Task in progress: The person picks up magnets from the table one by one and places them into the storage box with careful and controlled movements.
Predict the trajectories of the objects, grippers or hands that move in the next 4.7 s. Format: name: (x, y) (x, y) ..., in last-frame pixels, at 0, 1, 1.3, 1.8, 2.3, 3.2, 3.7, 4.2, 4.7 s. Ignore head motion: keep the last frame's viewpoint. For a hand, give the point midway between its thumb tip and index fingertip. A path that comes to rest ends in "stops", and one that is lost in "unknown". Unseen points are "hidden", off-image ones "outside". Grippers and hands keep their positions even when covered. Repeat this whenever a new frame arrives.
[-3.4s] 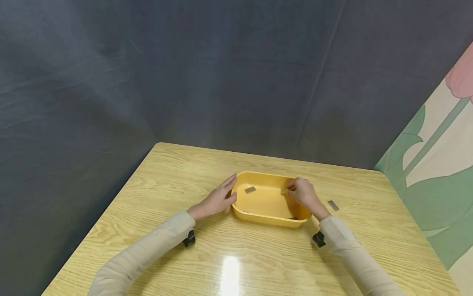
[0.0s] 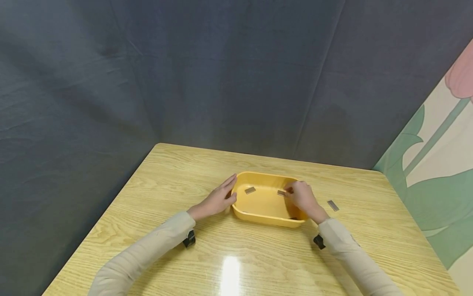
right hand: (290, 191) (293, 190) (294, 190) (297, 189) (300, 188) (308, 187) (310, 186) (314, 187) (317, 189)

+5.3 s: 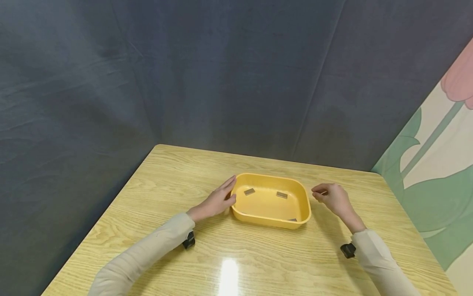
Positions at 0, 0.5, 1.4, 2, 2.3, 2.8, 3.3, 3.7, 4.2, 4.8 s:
right hand: (318, 192) (321, 194) (332, 199) (337, 203) (339, 205) (339, 208) (339, 211) (338, 215) stops

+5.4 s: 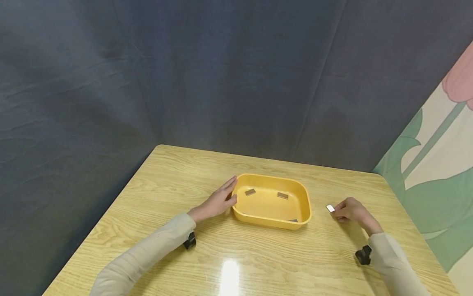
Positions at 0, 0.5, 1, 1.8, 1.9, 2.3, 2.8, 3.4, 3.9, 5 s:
flat gray rectangular magnet: (331, 209) (329, 208) (329, 208) (327, 204) (327, 204) (326, 201) (324, 196) (317, 192) (308, 191) (291, 195)
right hand: (339, 216) (339, 213) (339, 211) (336, 203) (336, 202) (335, 200) (332, 194) (327, 190) (319, 189) (300, 192)

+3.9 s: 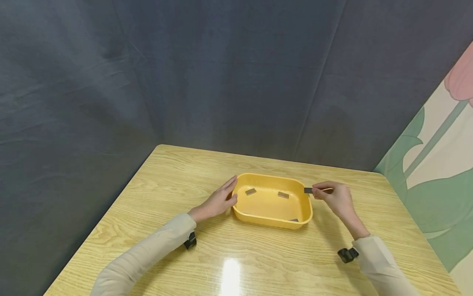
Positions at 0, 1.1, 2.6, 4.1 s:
flat gray rectangular magnet: (309, 190) (291, 194) (273, 201) (269, 204)
right hand: (319, 189) (301, 192) (281, 199) (278, 204)

